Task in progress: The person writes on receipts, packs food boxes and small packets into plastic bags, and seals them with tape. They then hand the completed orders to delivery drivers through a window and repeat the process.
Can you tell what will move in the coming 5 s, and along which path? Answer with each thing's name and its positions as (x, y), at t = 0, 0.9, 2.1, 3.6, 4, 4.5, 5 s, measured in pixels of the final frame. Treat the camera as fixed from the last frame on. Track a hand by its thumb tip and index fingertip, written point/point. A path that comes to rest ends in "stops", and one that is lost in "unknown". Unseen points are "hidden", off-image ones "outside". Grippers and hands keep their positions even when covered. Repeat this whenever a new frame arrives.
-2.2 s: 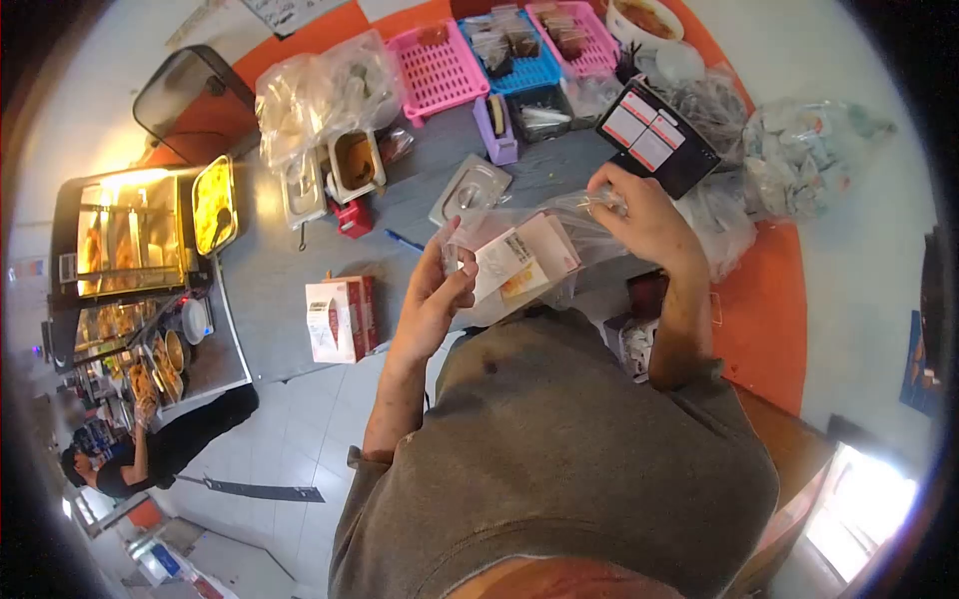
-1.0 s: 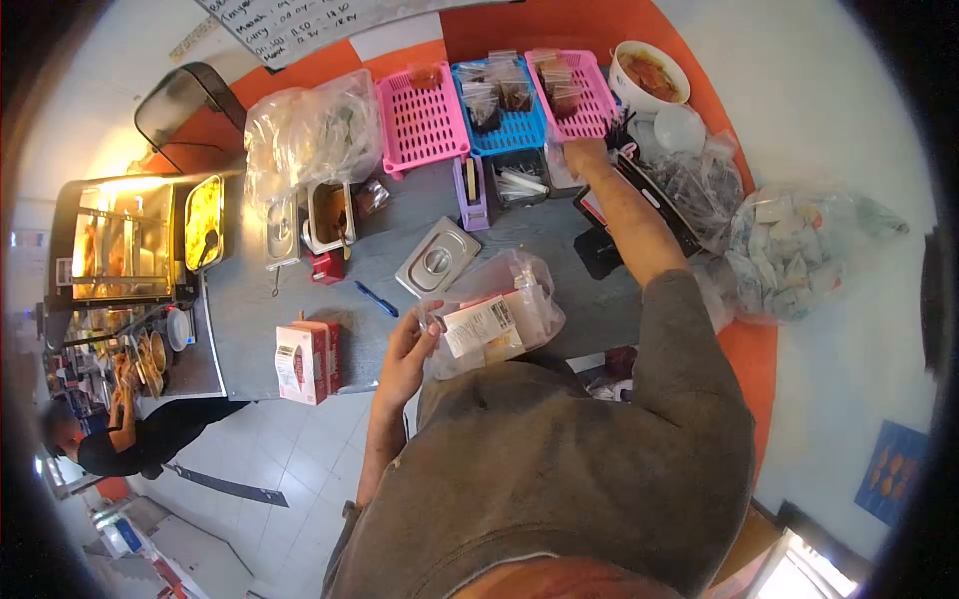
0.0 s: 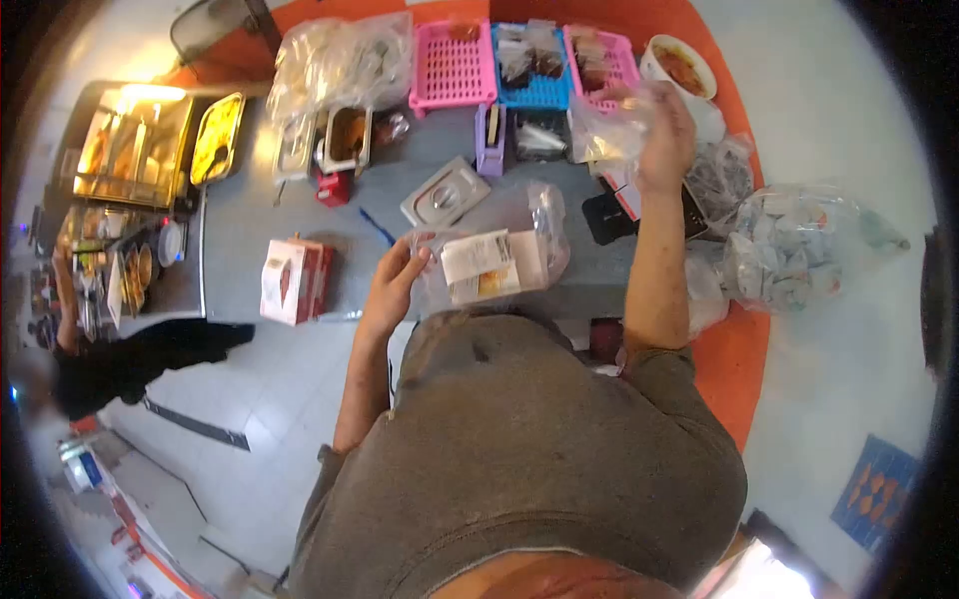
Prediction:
red and white food boxes with receipt: (494, 265) (494, 265) (494, 265) (494, 265) (494, 265) (494, 265) (531, 258)
clear plastic carrier bag: (498, 252) (491, 246) (505, 258) (494, 260) (505, 257) (511, 272) (513, 268)
small clear plastic packet: (610, 129) (402, 276) hidden hidden hidden hidden hidden
left hand: (424, 250)/(435, 237) (383, 280)/(396, 262) (433, 296)/(413, 257) (498, 289)/(480, 248) (502, 270)/(491, 245) (501, 314)/(472, 233) (503, 247)/(516, 222)
right hand: (655, 90)/(636, 76) (386, 273)/(385, 265) (495, 287)/(492, 272) (496, 264)/(502, 256) (487, 296)/(501, 260) (490, 269)/(487, 244) (496, 329)/(501, 298)

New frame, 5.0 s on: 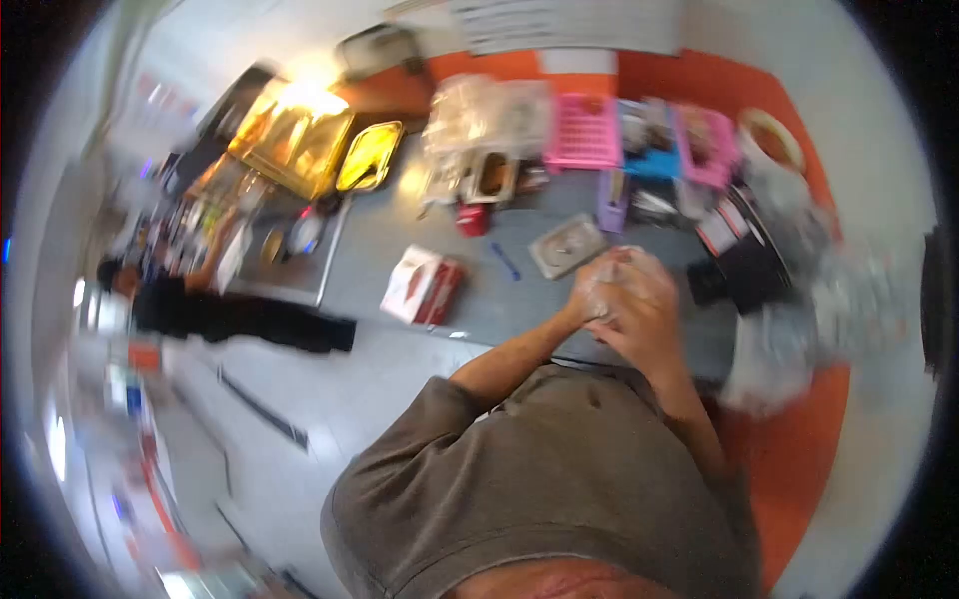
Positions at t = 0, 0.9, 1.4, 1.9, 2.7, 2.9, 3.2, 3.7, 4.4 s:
red and white food boxes with receipt: (637, 273) (573, 272) (593, 312) (602, 310) stops
clear plastic carrier bag: (622, 279) (585, 262) (603, 295) (622, 292) (626, 303) (636, 305) (627, 306) (615, 291) (606, 296)
thin white sealing strip: hidden hidden hidden hidden (655, 183) (632, 280) (611, 292) (607, 307) (610, 296)
left hand: (615, 269)/(628, 253) (556, 258)/(550, 236) (576, 292)/(575, 289) (600, 321)/(602, 295) (595, 315)/(606, 308) (595, 304)/(615, 296) (595, 312)/(602, 302) (595, 303)/(602, 302) (595, 304)/(599, 299)
right hand: (603, 316)/(611, 284) (602, 284)/(586, 299) (641, 196)/(640, 195) (637, 196)/(638, 194) (656, 197)/(661, 196) (636, 281)/(631, 283) (622, 299)/(619, 302) (613, 321)/(611, 310) (610, 309)/(621, 289)

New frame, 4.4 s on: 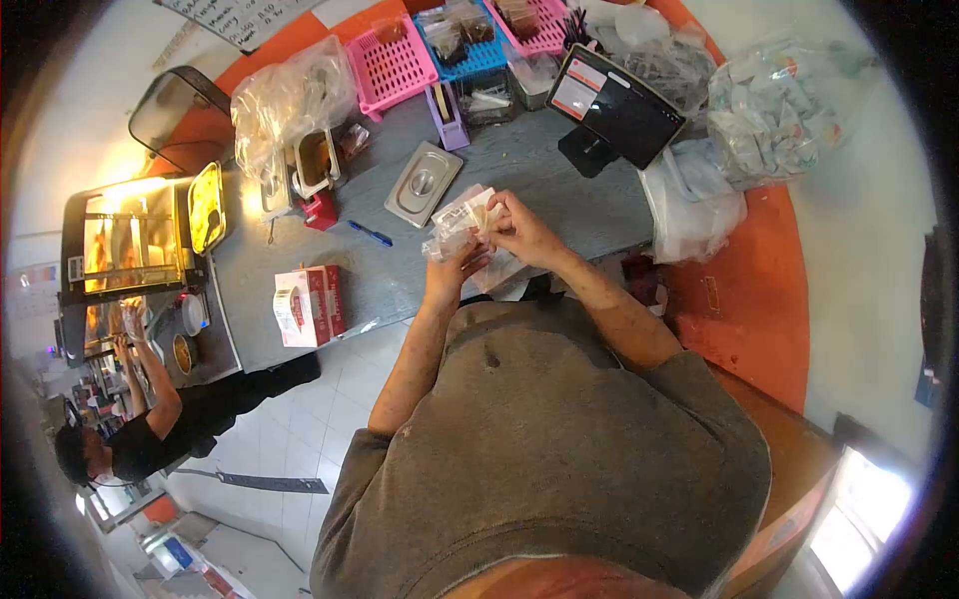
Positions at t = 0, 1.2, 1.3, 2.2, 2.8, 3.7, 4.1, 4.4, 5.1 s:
clear plastic carrier bag: (469, 234) (524, 412) (524, 412) hidden hidden hidden hidden hidden hidden
left hand: (469, 239)/(473, 230) (530, 302)/(508, 241) (592, 379)/(595, 328) (697, 586)/(719, 587) (699, 595)/(710, 592) (749, 569)/(751, 560) (751, 564)/(752, 557) stops
right hand: (488, 236)/(490, 210) (675, 517)/(677, 515) (690, 565)/(692, 568) (716, 589)/(720, 583) (720, 578)/(726, 581) (819, 586)/(814, 577) (856, 498)/(850, 492) (860, 488)/(857, 479) (855, 472)/(851, 471)

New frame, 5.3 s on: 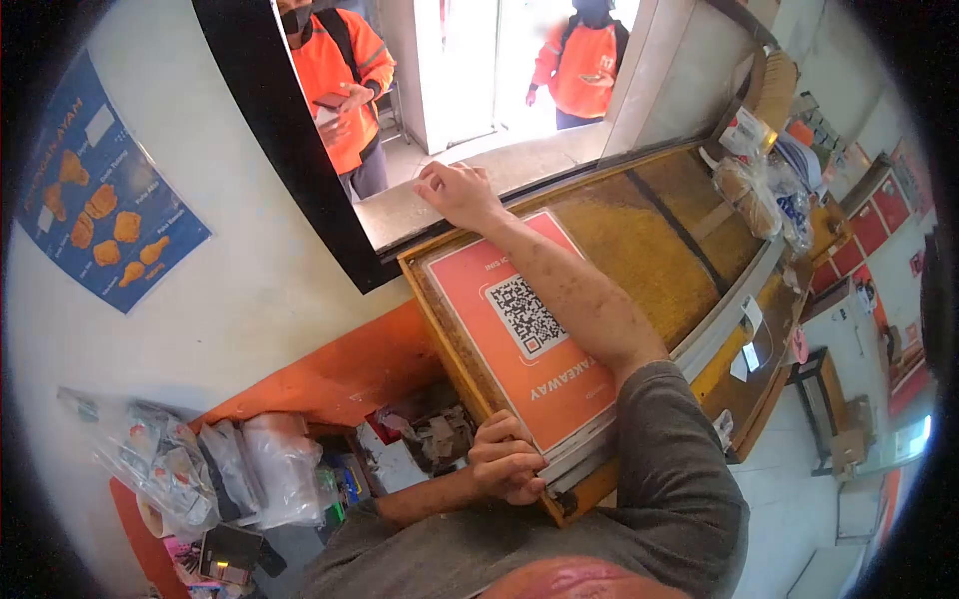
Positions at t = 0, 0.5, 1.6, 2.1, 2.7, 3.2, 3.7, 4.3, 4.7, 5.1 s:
long white receipt with QR code: hidden hidden (559, 346) (412, 344) (377, 413) (356, 412) (324, 393) (351, 383) (432, 383) (423, 404)
bagged brown food box with receipt: (746, 198) (746, 198) (746, 198) (745, 195) (720, 190) (712, 196) (713, 201) (709, 199) (687, 194) (563, 157)
left hand: (545, 473)/(541, 460) (544, 478)/(540, 464) (634, 430)/(614, 358) (535, 440)/(516, 436) (534, 441)/(510, 441) (540, 435)/(514, 436) (562, 429)/(533, 431) (570, 434)/(536, 438) (553, 442)/(534, 444) (473, 499)/(450, 494)
right hand: (420, 186)/(429, 185) (432, 153)/(426, 170) (638, 435)/(621, 375) (753, 228)/(783, 211) (760, 197)/(766, 193) (765, 198)/(743, 214) (762, 212)/(741, 228) (732, 192)/(739, 178) (721, 147)/(713, 141) (589, 107)/(591, 108)

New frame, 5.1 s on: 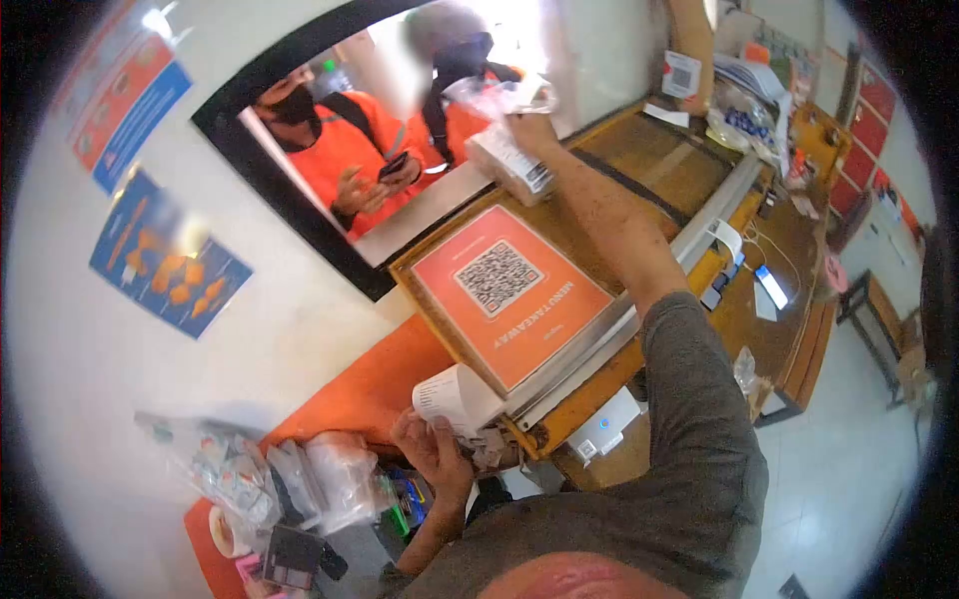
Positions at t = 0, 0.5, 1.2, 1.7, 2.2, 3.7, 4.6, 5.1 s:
long white receipt with QR code: (456, 398) (395, 483) outside outside outside hidden outside outside
left hand: (437, 422)/(414, 414) (402, 492)/(379, 477) outside outside outside unknown
right hand: (504, 110)/(512, 110) (506, 175)/(527, 133) outside outside outside outside outside outside

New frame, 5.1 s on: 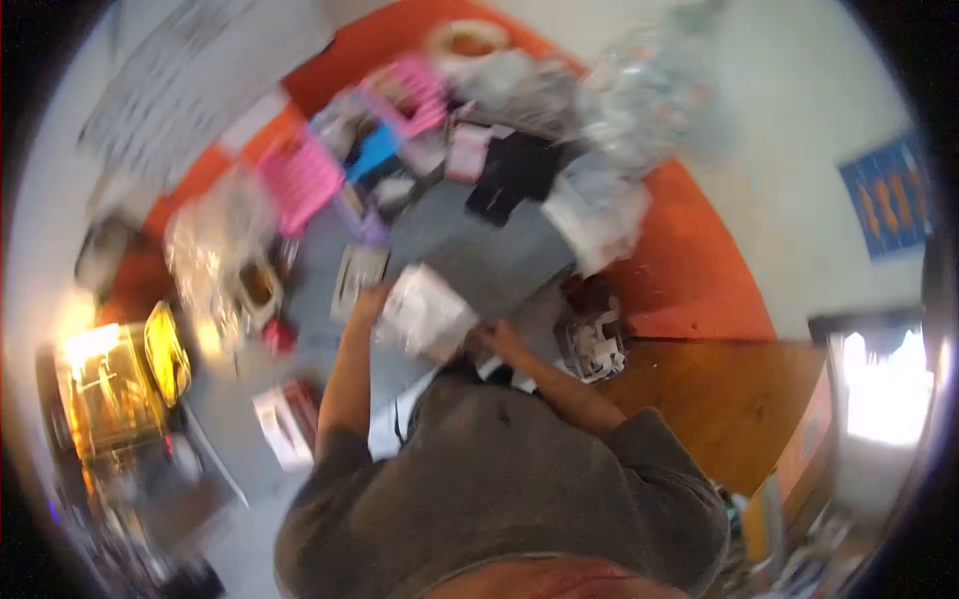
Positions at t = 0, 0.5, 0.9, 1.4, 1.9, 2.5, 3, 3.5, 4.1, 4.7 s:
red and white food boxes with receipt: (429, 313) (507, 313) (821, 412) (862, 425) (866, 419) hidden hidden hidden hidden hidden
clear plastic carrier bag: (426, 316) (505, 316) (811, 432) (869, 427) (872, 422) hidden hidden hidden hidden hidden
long white receipt with QR code: (436, 299) (515, 291) (825, 407) (873, 423) hidden hidden hidden hidden hidden hidden
red and white food boxes with label: (288, 422) (288, 422) (288, 422) (288, 422) (288, 422) (288, 422) (374, 397) (491, 255) stops
empty clear plastic bag: hidden hidden hidden hidden hidden hidden (581, 212) (606, 226) (616, 230) (717, 267)
left hand: (387, 286)/(392, 283) (470, 293)/(482, 303) (810, 328)/(810, 320) (789, 354)/(788, 355) (745, 329)/(743, 326) (246, 421)/(241, 424) (373, 410)/(369, 405) (494, 262)/(467, 272) (630, 283)/(624, 249) (704, 288)/(696, 261)
right hand: (474, 333)/(477, 337) (548, 325)/(539, 307) (824, 459)/(828, 437) (867, 450)/(861, 427) (884, 431)/(886, 429) (649, 321)/(627, 238) (629, 217)/(626, 200) (618, 225)/(620, 223) (625, 224)/(624, 226) (743, 287)/(748, 291)

